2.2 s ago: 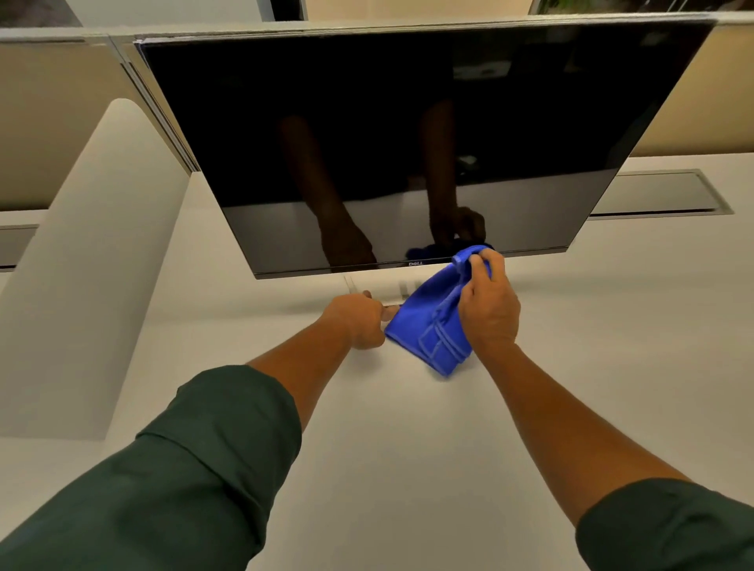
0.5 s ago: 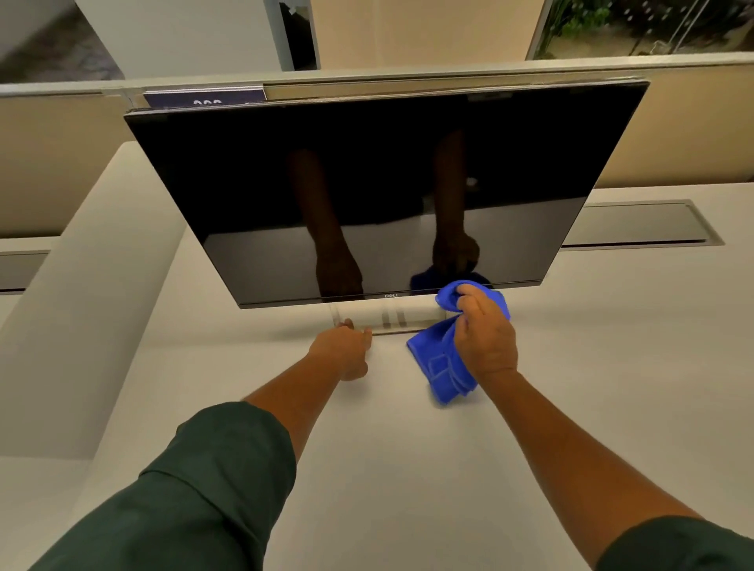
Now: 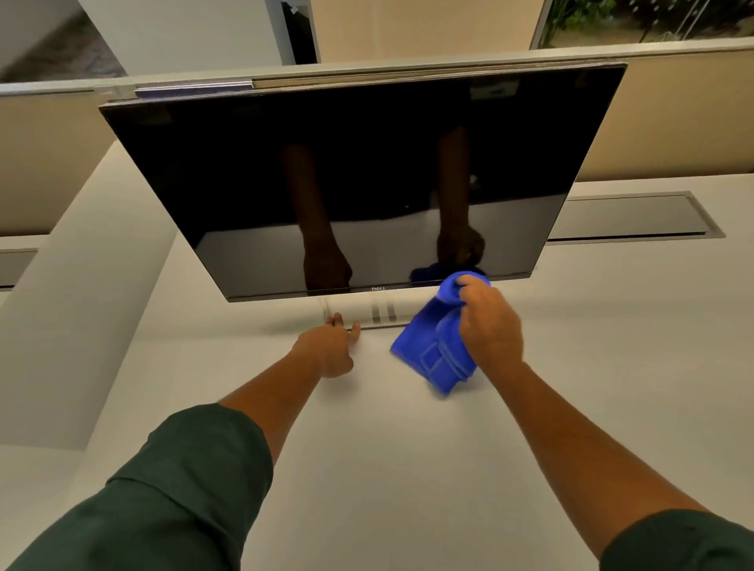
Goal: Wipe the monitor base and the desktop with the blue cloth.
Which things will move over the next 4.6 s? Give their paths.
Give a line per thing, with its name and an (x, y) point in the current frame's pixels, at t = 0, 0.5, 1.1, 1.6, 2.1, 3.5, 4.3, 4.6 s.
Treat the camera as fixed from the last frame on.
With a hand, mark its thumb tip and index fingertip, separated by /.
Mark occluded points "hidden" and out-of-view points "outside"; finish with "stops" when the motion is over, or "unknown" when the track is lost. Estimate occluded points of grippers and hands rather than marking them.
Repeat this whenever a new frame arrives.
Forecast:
blue cloth: (439, 334) (421, 341) (471, 330) (483, 327) (454, 336) (459, 329) (508, 320) (443, 330)
left hand: (345, 357)/(358, 317) (346, 357)/(358, 317) (346, 354)/(356, 318) (405, 361)/(405, 314) (411, 352)/(411, 331) (406, 352)/(408, 325) (402, 354)/(407, 311) (404, 358)/(407, 323)
right hand: (467, 305)/(462, 279) (416, 309)/(405, 284) (488, 304)/(487, 292) (513, 299)/(505, 286) (458, 305)/(451, 285) (457, 306)/(454, 282) (516, 299)/(515, 283) (438, 308)/(431, 284)

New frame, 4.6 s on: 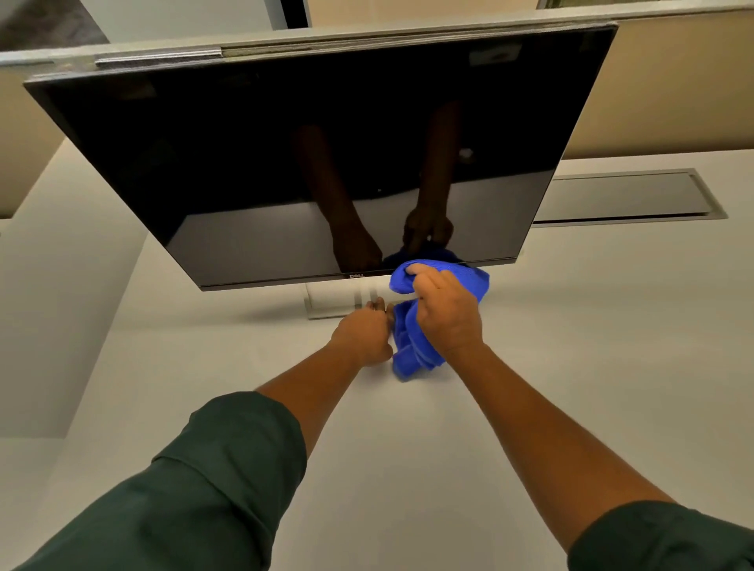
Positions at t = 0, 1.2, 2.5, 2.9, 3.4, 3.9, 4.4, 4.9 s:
blue cloth: (424, 318) (317, 330) (244, 338) (238, 342) (319, 328) (317, 333) (353, 330) (367, 327)
left hand: (385, 345)/(390, 310) (312, 339)/(317, 325) (201, 311)/(194, 276) (200, 315)/(193, 276) (205, 320)/(195, 282) (267, 331)/(258, 297) (316, 351)/(322, 303) (328, 345)/(329, 304)
right hand: (420, 295)/(412, 270) (297, 300)/(291, 282) (231, 324)/(226, 288) (226, 328)/(225, 288) (336, 305)/(330, 277) (329, 306)/(329, 276) (355, 307)/(356, 273) (392, 281)/(388, 277)

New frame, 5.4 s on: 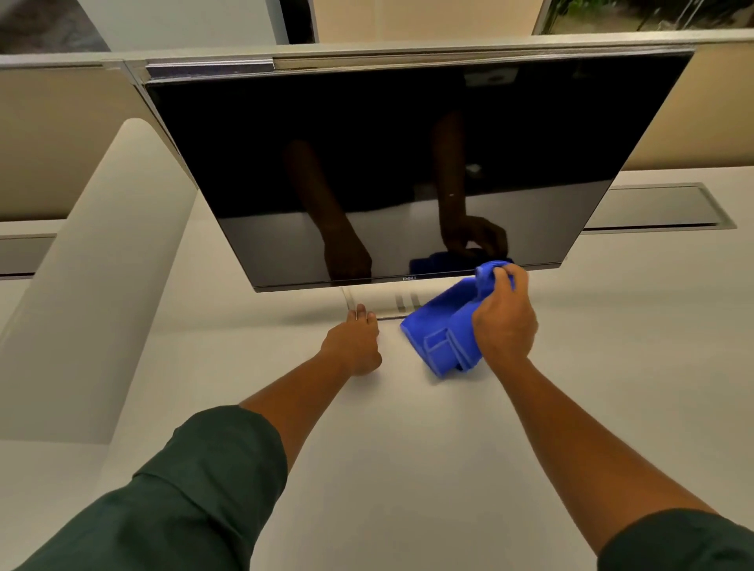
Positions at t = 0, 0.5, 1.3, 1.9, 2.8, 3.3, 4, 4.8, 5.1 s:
blue cloth: (454, 321) (434, 331) (514, 303) (487, 292) (484, 308) (487, 315) (475, 317) (487, 354) (518, 369)
left hand: (371, 351)/(371, 305) (369, 347)/(371, 306) (372, 346)/(369, 307) (376, 348)/(370, 307) (374, 348)/(370, 306) (374, 347)/(370, 307) (373, 348)/(372, 307) (451, 308)/(460, 310) (542, 307)/(531, 310)
right hand: (496, 277)/(494, 272) (458, 305)/(447, 277) (560, 275)/(571, 257) (519, 258)/(521, 247) (465, 283)/(459, 271) (511, 280)/(509, 270) (517, 277)/(522, 270) (508, 315)/(509, 287) (529, 339)/(547, 284)

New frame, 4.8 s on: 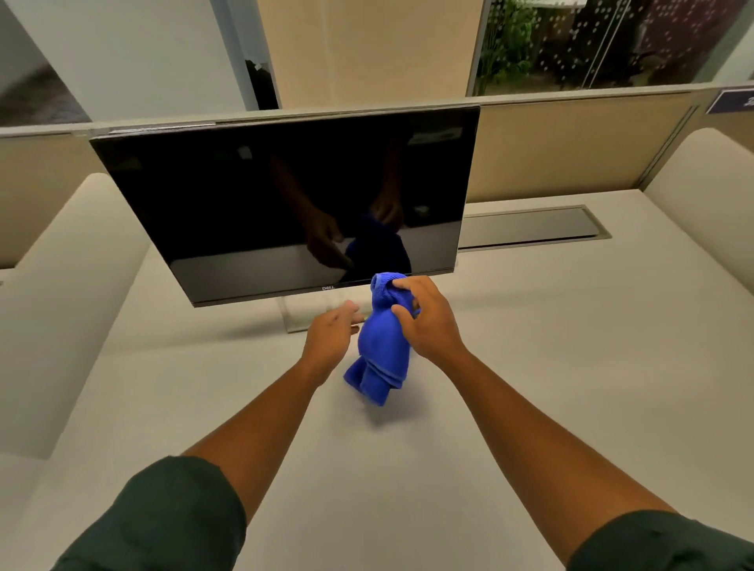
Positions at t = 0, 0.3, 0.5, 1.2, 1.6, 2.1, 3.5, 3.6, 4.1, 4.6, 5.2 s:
blue cloth: (383, 339) (407, 347) (423, 352) (448, 356) (458, 408) (465, 408) (447, 359) (451, 355) (475, 347) (499, 388) (489, 382)
left hand: (351, 302)/(364, 307) (408, 289)/(408, 297) (423, 298)/(422, 299) (392, 281)/(395, 283) (392, 350)/(372, 346) (455, 418)/(422, 383) (438, 310)/(444, 301) (442, 308)/(450, 301) (419, 304)/(421, 311) (435, 341)/(428, 345) (471, 365)/(445, 338)
right hand: (397, 304)/(396, 282) (410, 320)/(420, 276) (420, 330)/(432, 279) (455, 342)/(457, 326) (457, 351)/(461, 354) (471, 400)/(489, 392) (467, 315)/(495, 308) (480, 322)/(510, 310) (536, 323)/(501, 315) (529, 338)/(532, 338) (481, 363)/(481, 341)

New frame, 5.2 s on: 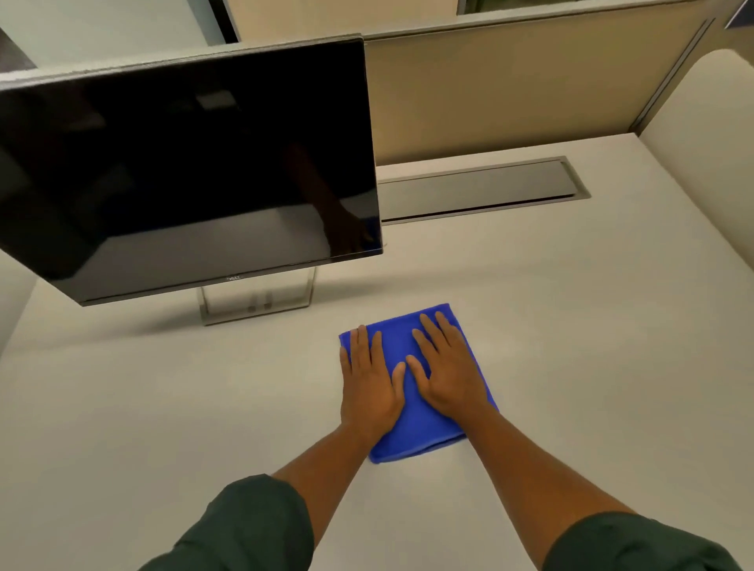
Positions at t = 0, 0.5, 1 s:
left hand: (398, 361)/(374, 330) (398, 356)/(378, 319) (354, 348)/(338, 310)
right hand: (412, 358)/(417, 331) (412, 352)/(422, 322) (372, 341)/(382, 306)

